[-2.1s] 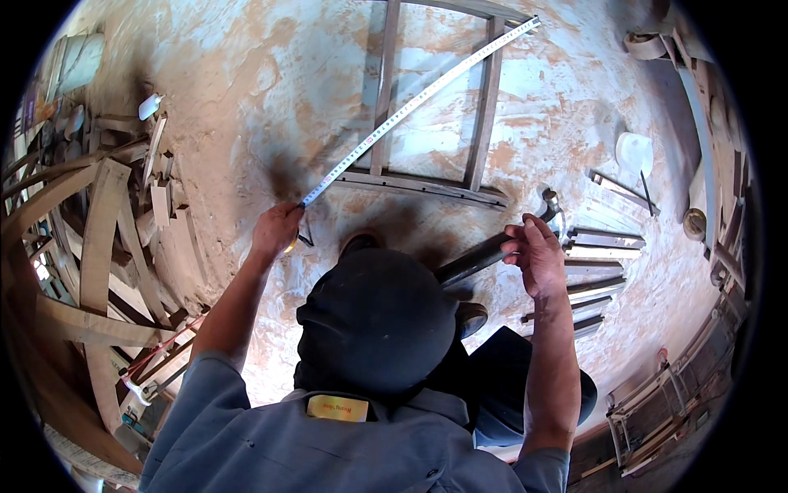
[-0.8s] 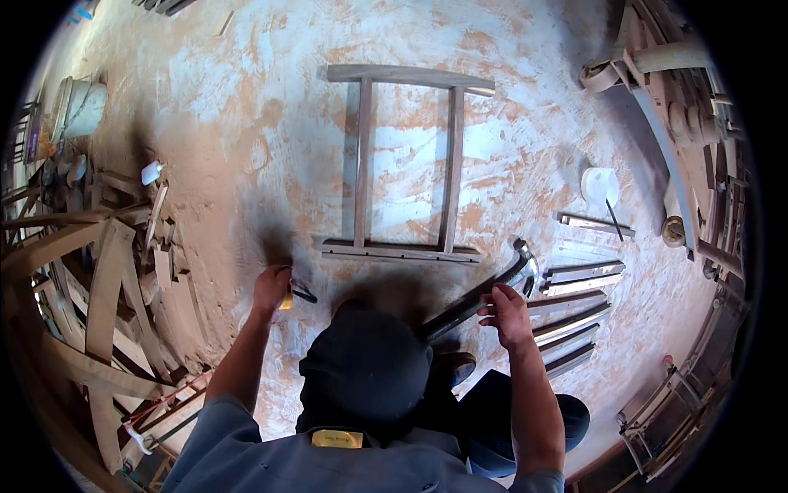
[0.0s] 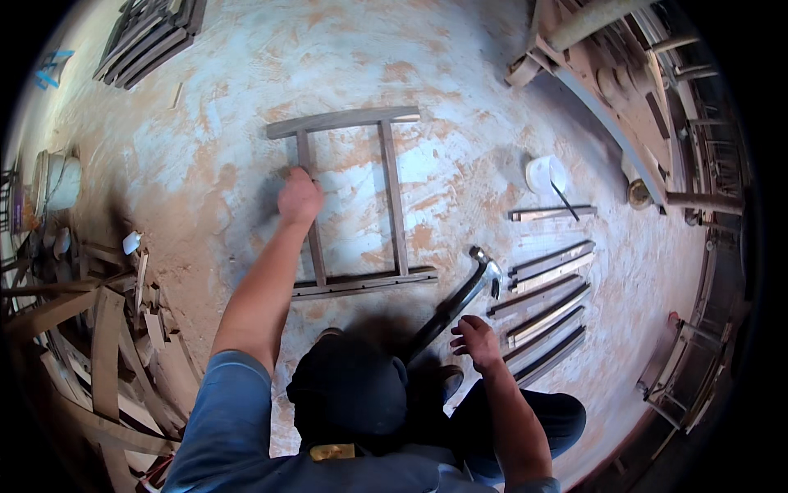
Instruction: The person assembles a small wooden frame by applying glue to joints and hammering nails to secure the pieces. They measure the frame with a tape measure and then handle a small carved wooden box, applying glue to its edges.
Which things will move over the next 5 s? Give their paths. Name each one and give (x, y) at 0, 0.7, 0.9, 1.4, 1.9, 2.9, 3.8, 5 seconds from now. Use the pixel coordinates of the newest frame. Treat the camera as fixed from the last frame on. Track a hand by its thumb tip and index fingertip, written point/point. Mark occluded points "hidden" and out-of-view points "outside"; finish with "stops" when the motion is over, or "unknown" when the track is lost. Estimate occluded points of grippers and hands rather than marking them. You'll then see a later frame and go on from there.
wooden frame with two crossbars: (352, 202) (349, 129) (413, 167) (423, 199) (430, 207) (419, 206) (414, 207) (361, 220)
left hand: (317, 183)/(299, 175) (305, 152)/(284, 138) (374, 188)/(346, 168) (405, 221)/(383, 189) (409, 227)/(392, 196) (395, 220)/(368, 189) (392, 219)/(363, 185) (325, 191)/(313, 186)
right hand: (462, 321)/(460, 319) (458, 308)/(449, 304) (460, 323)/(453, 319) (462, 316)/(453, 307) (462, 314)/(454, 306) (460, 311)/(454, 307) (461, 312)/(455, 306) (463, 327)/(457, 323)

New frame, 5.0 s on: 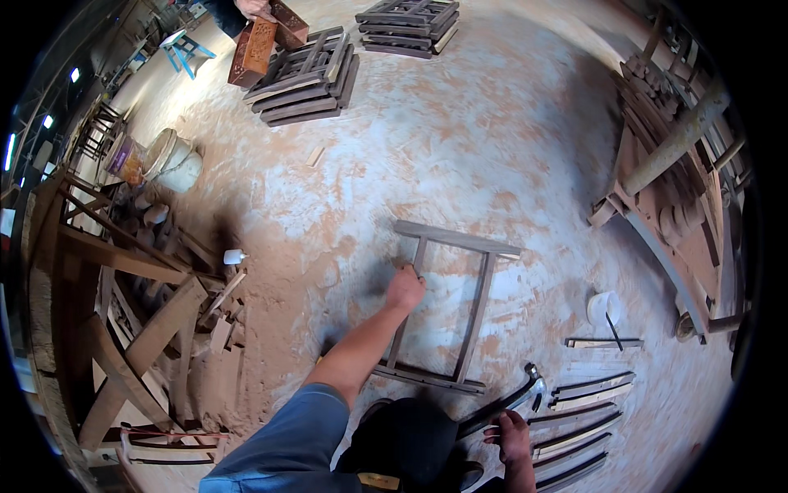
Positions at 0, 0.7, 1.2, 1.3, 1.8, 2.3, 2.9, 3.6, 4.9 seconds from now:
yellow tape measure: hidden (319, 363) (333, 368) (334, 365) (358, 380) (395, 379) (355, 373) (320, 367) (327, 376)
left hand: (421, 278)/(411, 271) (364, 335)/(350, 315) (344, 378)/(325, 354) (344, 373)/(330, 350) (360, 358)/(370, 363) (408, 364)/(416, 362) (421, 392)/(429, 373) (332, 368)/(336, 363) (340, 362)/(335, 367)
right hand: (504, 414)/(499, 412) (499, 404)/(494, 402) (500, 400)/(494, 400) (500, 400)/(494, 401) (484, 395)/(482, 390) (451, 382)/(449, 376) (421, 390)/(418, 386) (558, 339)/(552, 344) (496, 386)/(492, 383)

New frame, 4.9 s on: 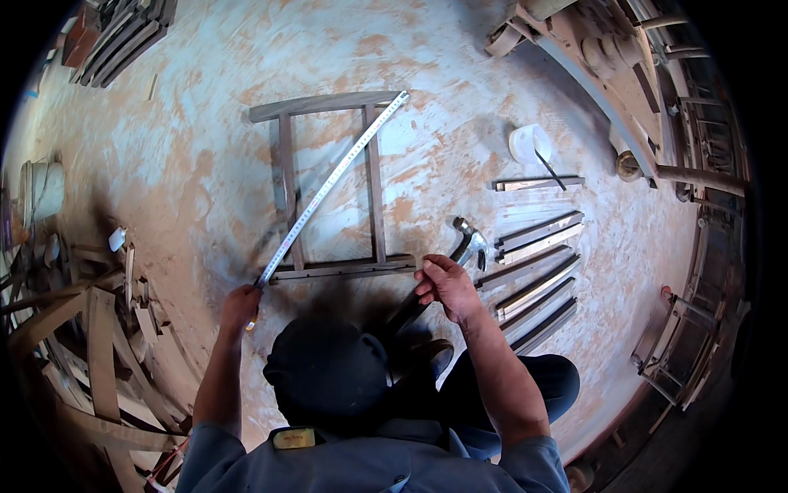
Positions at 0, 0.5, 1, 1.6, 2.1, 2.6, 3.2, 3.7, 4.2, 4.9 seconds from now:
wooden frame with two crossbars: (332, 187) (332, 187) (332, 187) (332, 187) (332, 187) (332, 187) (332, 187) (338, 187) (343, 178) (428, 287)
left hand: (258, 292)/(257, 299) (259, 292)/(260, 300) (258, 287)/(259, 290) (267, 292)/(268, 291) (268, 292)/(269, 291) (264, 295)/(267, 300) (267, 288)/(253, 281) (314, 230)/(292, 225) (307, 228)/(297, 224) (300, 455)/(270, 411)
right hand: (426, 263)/(422, 259) (425, 267)/(421, 264) (429, 268)/(426, 266) (429, 268)/(426, 266) (429, 269)/(426, 266) (428, 269)/(426, 268) (434, 272)/(429, 275) (439, 263)/(434, 262) (463, 209)/(453, 212) (527, 343)/(517, 321)

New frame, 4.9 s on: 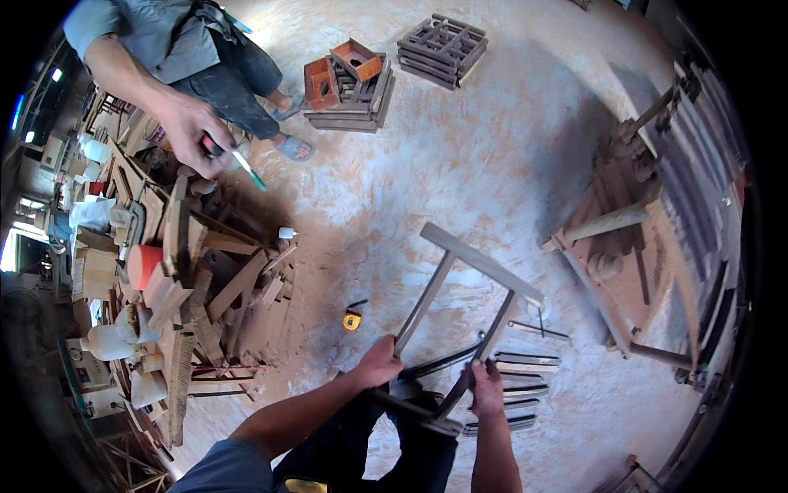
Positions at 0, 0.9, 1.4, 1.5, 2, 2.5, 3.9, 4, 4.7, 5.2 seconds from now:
wooden frame with two crossbars: (456, 327) (577, 178) (553, 114) (551, 106) (560, 91) (545, 70) (530, 67) (529, 67) (509, 61) (509, 61)
white cigarette with green filter: (248, 169) (248, 169) (256, 107) (267, 102) (303, 55) outside outside stops
left hand: (398, 359)/(393, 345) (213, 154)/(241, 150) (230, 63)/(251, 73) (245, 59)/(263, 66) (280, 8)/(292, 13) unknown
right hand: (474, 362)/(476, 361) (608, 199)/(613, 214) (575, 100)/(582, 109) (572, 92)/(579, 100) (577, 67)/(584, 78) (554, 44)/(561, 53) (529, 45)/(533, 46) (526, 44)/(532, 45) (517, 38)/(523, 40) (514, 37)/(520, 40)

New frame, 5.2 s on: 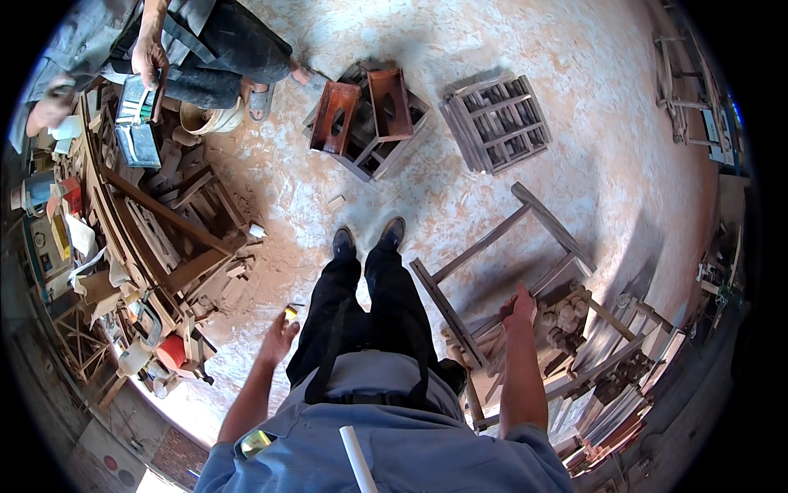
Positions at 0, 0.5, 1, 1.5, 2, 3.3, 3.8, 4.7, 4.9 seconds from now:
wooden frame with two crossbars: (505, 274) (503, 268) (507, 264) (505, 263) (505, 265) (497, 262) (502, 261) (507, 245) (510, 243)
left hand: (294, 327)/(288, 318) (300, 402)/(301, 394) (306, 372)/(304, 365) (334, 341)/(333, 323) (343, 336)/(345, 321) (300, 393)/(302, 378) (297, 392)/(291, 377) (280, 354)/(277, 346) (275, 347)/(272, 338)
right hand: (523, 280)/(519, 294) (524, 275)/(520, 289) (526, 274)/(525, 288) (527, 271)/(523, 285) (525, 271)/(523, 286) (517, 265)/(514, 279) (521, 266)/(519, 281) (528, 250)/(524, 266) (530, 252)/(525, 267)

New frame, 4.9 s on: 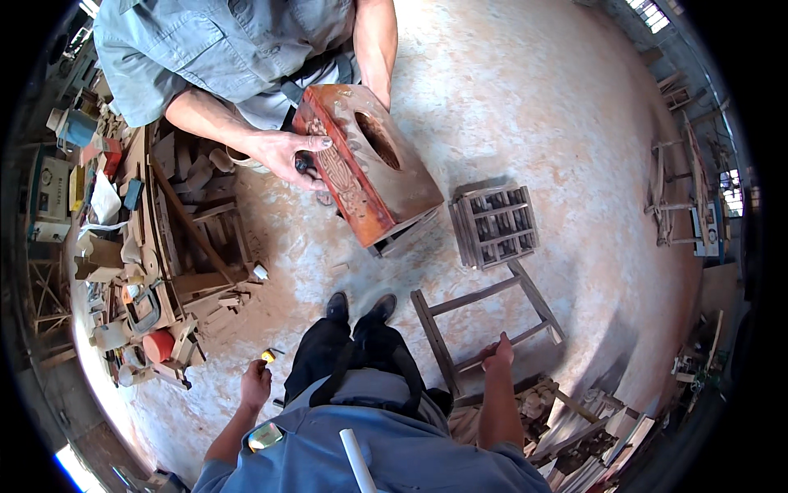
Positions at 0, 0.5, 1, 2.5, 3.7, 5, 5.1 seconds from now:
wooden frame with two crossbars: (489, 324) (492, 329) (488, 327) (487, 334) (485, 334) (482, 338) (481, 339)
left hand: (266, 372)/(264, 364) (263, 361)/(262, 355) (260, 359)/(260, 353) (313, 258)/(251, 206) (323, 260)/(282, 215) (311, 310)/(297, 286) (314, 312)/(300, 289)

